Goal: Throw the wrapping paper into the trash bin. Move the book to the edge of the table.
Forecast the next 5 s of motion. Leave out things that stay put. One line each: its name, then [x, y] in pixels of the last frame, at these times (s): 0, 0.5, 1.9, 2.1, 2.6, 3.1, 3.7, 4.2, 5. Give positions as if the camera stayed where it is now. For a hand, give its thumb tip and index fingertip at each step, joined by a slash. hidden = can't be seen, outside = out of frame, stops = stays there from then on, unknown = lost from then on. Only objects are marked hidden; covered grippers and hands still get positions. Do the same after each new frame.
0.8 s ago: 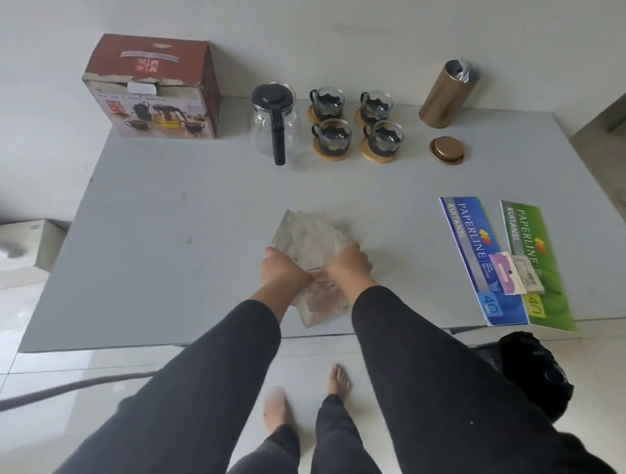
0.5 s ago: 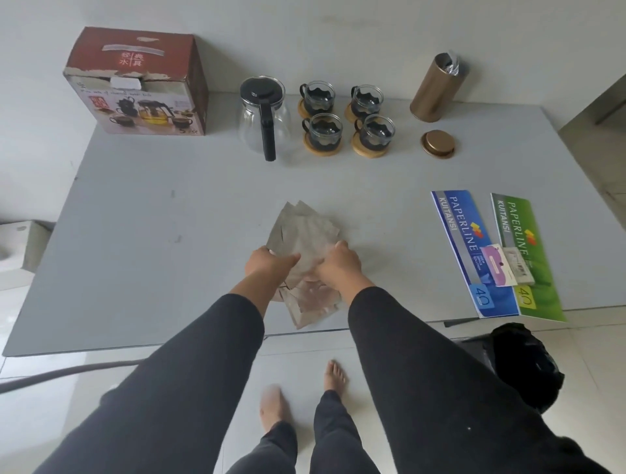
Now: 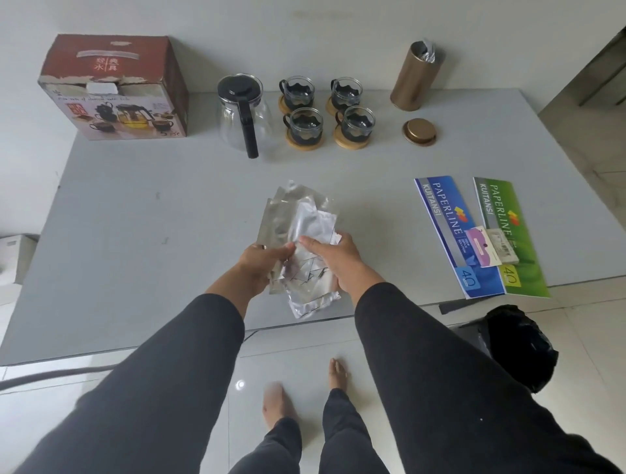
silver foil wrapping paper: [301, 249] [419, 222] [547, 347] [566, 356] hidden hidden hidden hidden hidden
green Paperline receipt book: [511, 236] [511, 236] [511, 236] [511, 236] [511, 236] [511, 236] [509, 234] [503, 230] [479, 231]
small pink and white packet: [492, 246] [492, 246] [492, 246] [492, 246] [492, 246] [492, 246] [492, 246] [489, 246] [472, 244]
left hand: [301, 248]/[290, 257] [406, 214]/[389, 214] [535, 335]/[543, 332] [556, 338]/[566, 335] outside [477, 233]/[453, 230] [462, 221]/[444, 229] [474, 224]/[446, 224] [471, 230]/[439, 224]
right hand: [299, 240]/[327, 237] [423, 210]/[442, 198] [574, 365]/[569, 346] [605, 367]/[594, 347] outside [559, 246]/[550, 250] [515, 212]/[516, 232] [507, 207]/[501, 218] [498, 219]/[492, 203]

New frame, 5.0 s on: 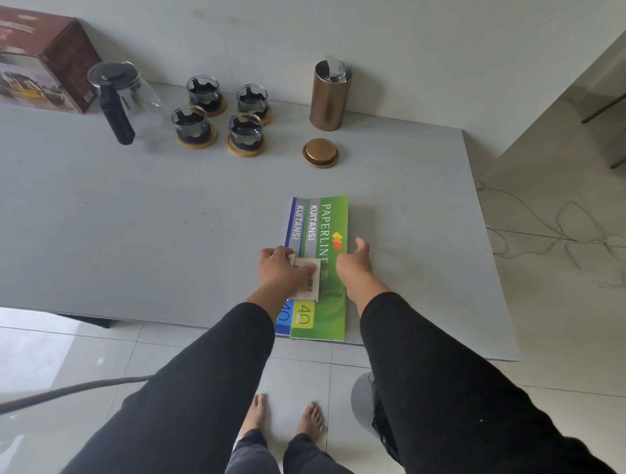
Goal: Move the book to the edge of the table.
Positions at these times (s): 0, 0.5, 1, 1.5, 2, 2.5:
blue Paperline receipt book: [294, 264] [288, 261] [332, 213] [356, 173] hidden hidden
green Paperline receipt book: [322, 267] [311, 271] [353, 221] [377, 160] [369, 161] [371, 155]
small pink and white packet: [305, 279] [304, 278] [347, 226] [379, 156] stops
left hand: [311, 263]/[290, 249] [308, 257]/[292, 258] [355, 206]/[332, 203] [378, 141]/[361, 146] [359, 137]/[354, 134] [363, 131]/[356, 119]
right hand: [345, 259]/[356, 240] [319, 255]/[325, 261] [368, 200]/[373, 213] [388, 133]/[397, 138] [385, 137]/[382, 147] [392, 130]/[392, 134]

